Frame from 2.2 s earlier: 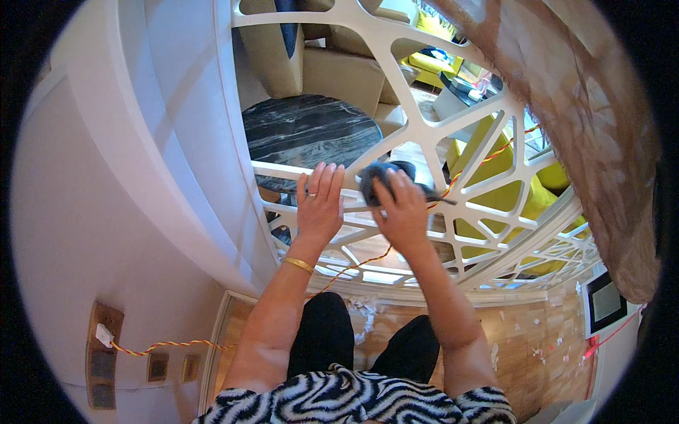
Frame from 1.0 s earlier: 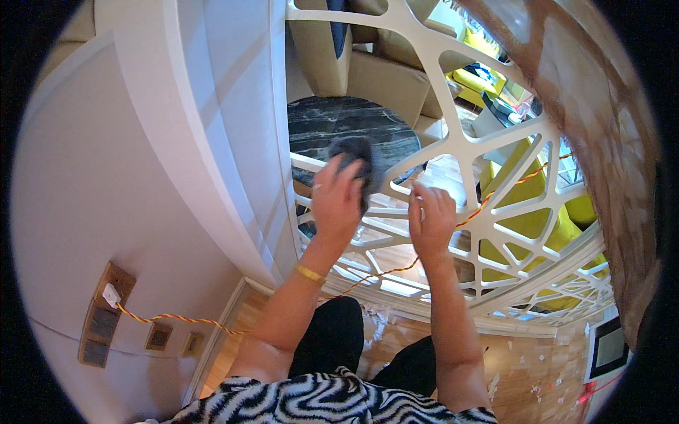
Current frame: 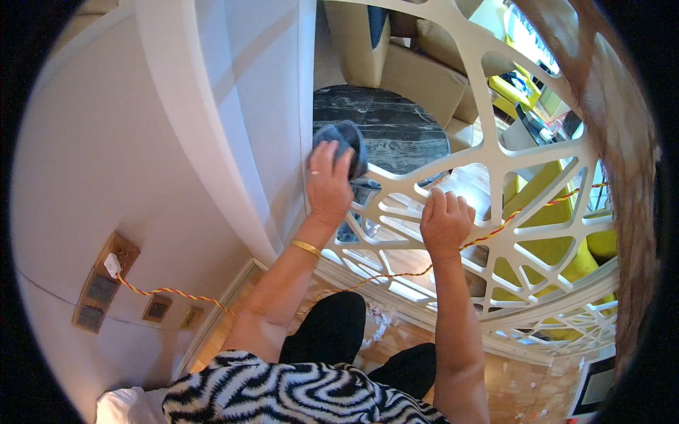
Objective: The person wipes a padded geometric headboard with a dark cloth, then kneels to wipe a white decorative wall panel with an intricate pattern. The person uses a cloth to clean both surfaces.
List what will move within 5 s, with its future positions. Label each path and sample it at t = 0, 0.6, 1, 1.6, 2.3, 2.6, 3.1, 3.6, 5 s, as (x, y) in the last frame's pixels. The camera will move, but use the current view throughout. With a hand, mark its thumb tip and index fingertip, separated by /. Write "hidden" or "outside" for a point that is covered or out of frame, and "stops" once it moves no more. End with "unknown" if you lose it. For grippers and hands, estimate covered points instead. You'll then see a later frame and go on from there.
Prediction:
dark gray cleaning cloth: (342, 148) (462, 155) (369, 175) (375, 205) (357, 216) (339, 210) (374, 219) (393, 213) (402, 233)
left hand: (349, 174)/(356, 154) (450, 177)/(461, 142) (373, 199)/(385, 185) (376, 219)/(387, 206) (361, 226)/(358, 208) (350, 219)/(342, 203) (387, 237)/(389, 217) (427, 233)/(433, 216) (412, 253)/(421, 243)
right hand: (430, 198)/(435, 192) (424, 202)/(432, 199) (427, 196)/(432, 192) (429, 196)/(433, 190) (427, 195)/(432, 189) (429, 195)/(435, 190) (426, 197)/(432, 191) (424, 200)/(432, 184) (418, 209)/(430, 189)

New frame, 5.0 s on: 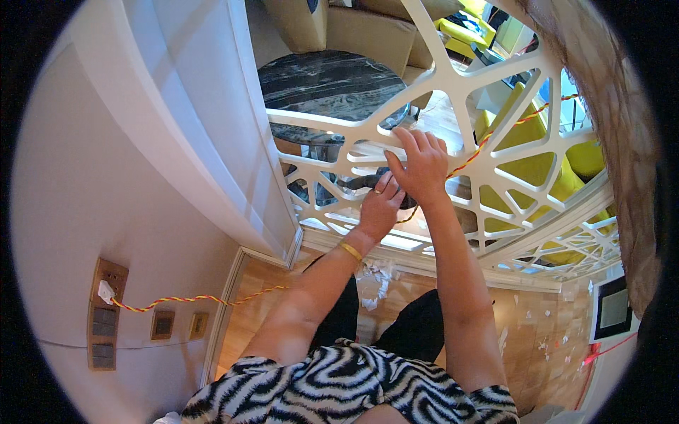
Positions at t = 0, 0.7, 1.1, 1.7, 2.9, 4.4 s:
dark gray cleaning cloth: (382, 183) (349, 197) (347, 199) (327, 191) (322, 193) (346, 216)
left hand: (397, 201)/(403, 189) (346, 212)/(354, 201) (347, 215)/(353, 203) (337, 188)/(306, 176) (317, 192)/(302, 184) (348, 210)/(338, 204)
right hand: (391, 154)/(399, 131) (416, 179)/(404, 166) (409, 178)/(398, 165) stops

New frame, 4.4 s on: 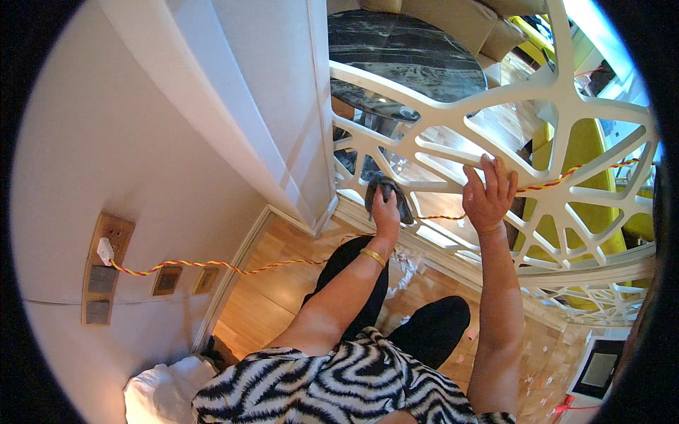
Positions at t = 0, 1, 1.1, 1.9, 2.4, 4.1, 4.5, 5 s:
dark gray cleaning cloth: (388, 196) (370, 196) (377, 202) (415, 203) (422, 214) (430, 248) (415, 242) (371, 221)
left hand: (392, 190)/(382, 180) (383, 194)/(368, 184) (394, 206)/(378, 193) (425, 212)/(419, 205) (429, 213)/(425, 208) (415, 202)/(414, 184) (419, 202)/(416, 184) (418, 202)/(416, 192)
right hand: (474, 178)/(467, 167) (469, 176)/(467, 173) (469, 176)/(468, 172) (471, 181)/(470, 175) (444, 244)/(450, 234) (424, 241)/(430, 234) (413, 242)/(417, 242) (380, 218)/(387, 215)

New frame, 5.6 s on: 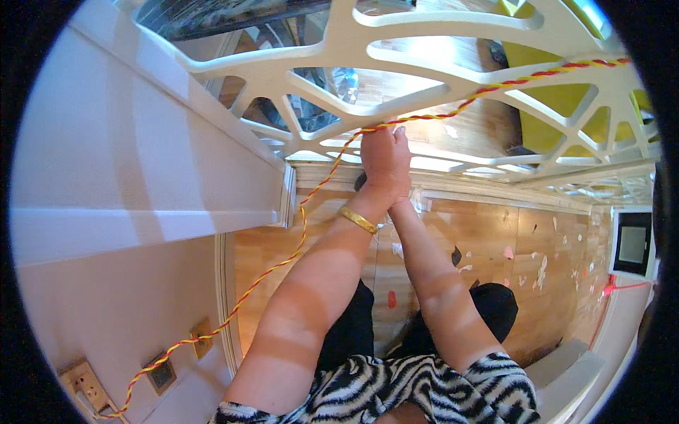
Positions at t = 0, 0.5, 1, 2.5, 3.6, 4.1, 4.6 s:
dark gray cleaning cloth: (361, 181) (325, 172) (345, 176) (383, 179) (377, 176) (347, 171) (349, 171)
left hand: (404, 130)/(397, 123) (402, 132)/(398, 125) (400, 129)/(396, 129) (384, 183)/(375, 174) (367, 181)/(358, 182) (361, 173)/(348, 176) (354, 173)/(352, 175)
right hand: (378, 170)/(384, 163) (333, 162)/(337, 154) (358, 157)/(361, 148) (397, 167)/(383, 176) (395, 185)/(390, 186) (408, 186)/(404, 183) (419, 184)/(417, 180)

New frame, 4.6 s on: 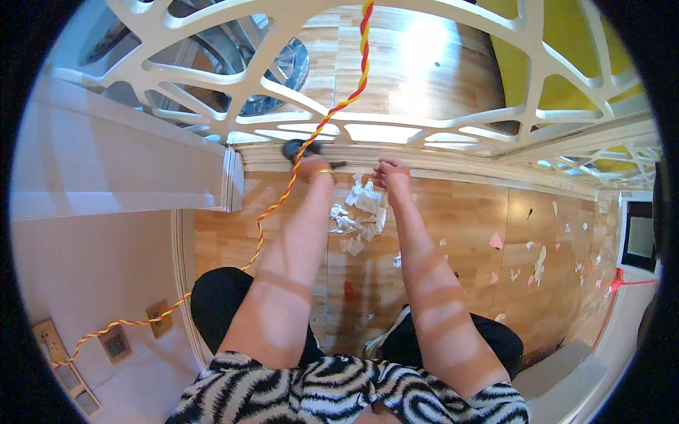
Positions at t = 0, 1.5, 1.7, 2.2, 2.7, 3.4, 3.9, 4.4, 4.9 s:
dark gray cleaning cloth: (301, 152) (426, 156) (472, 158) (476, 145) (487, 126) (466, 147) (431, 137) (457, 146) (455, 150)
left hand: (306, 154)/(306, 156) (397, 153)/(381, 143) (397, 156)/(390, 150) (405, 154)/(403, 151) (427, 154)/(431, 134) (415, 167)/(421, 150) (413, 165)/(417, 155) (414, 171)/(418, 158) (415, 173)/(420, 158)
right hand: (376, 160)/(375, 156) (420, 152)/(438, 148) (475, 158)/(481, 153) (489, 142)/(491, 139) (479, 134)/(492, 123) (459, 139)/(466, 139) (430, 133)/(436, 131) (467, 145)/(478, 141) (462, 151)/(467, 146)

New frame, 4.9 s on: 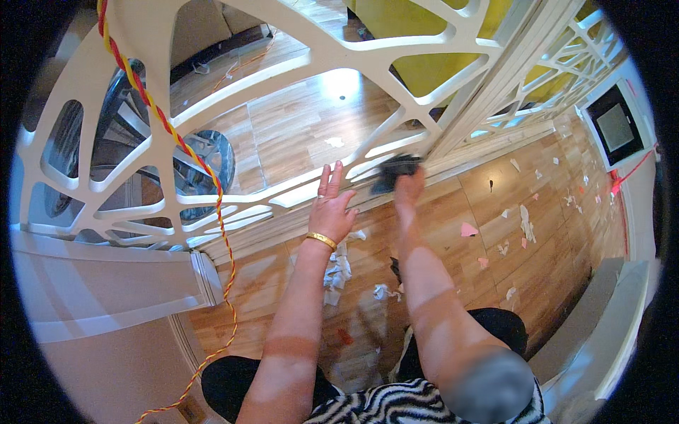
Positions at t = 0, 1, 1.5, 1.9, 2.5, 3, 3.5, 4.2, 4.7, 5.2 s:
dark gray cleaning cloth: (396, 171) (379, 175) (429, 153) (444, 131) (422, 128) (450, 96) (457, 78) (480, 77) (494, 49) (520, 43)
left hand: (359, 212)/(358, 197) (366, 196)/(366, 185) (386, 180)/(385, 170) (407, 172)/(398, 157) (455, 145)/(460, 122) (437, 109)/(420, 102) (434, 98)/(415, 98) (475, 117)/(474, 84) (502, 95)/(507, 56) (529, 82)/(521, 37)
right hand: (402, 169)/(406, 162) (374, 174)/(382, 168) (429, 151)/(435, 142) (446, 133)/(455, 124) (409, 154)/(420, 133) (444, 109)/(452, 86) (452, 94)/(465, 66) (479, 82)/(493, 69) (496, 61)/(509, 45) (532, 49)/(526, 40)

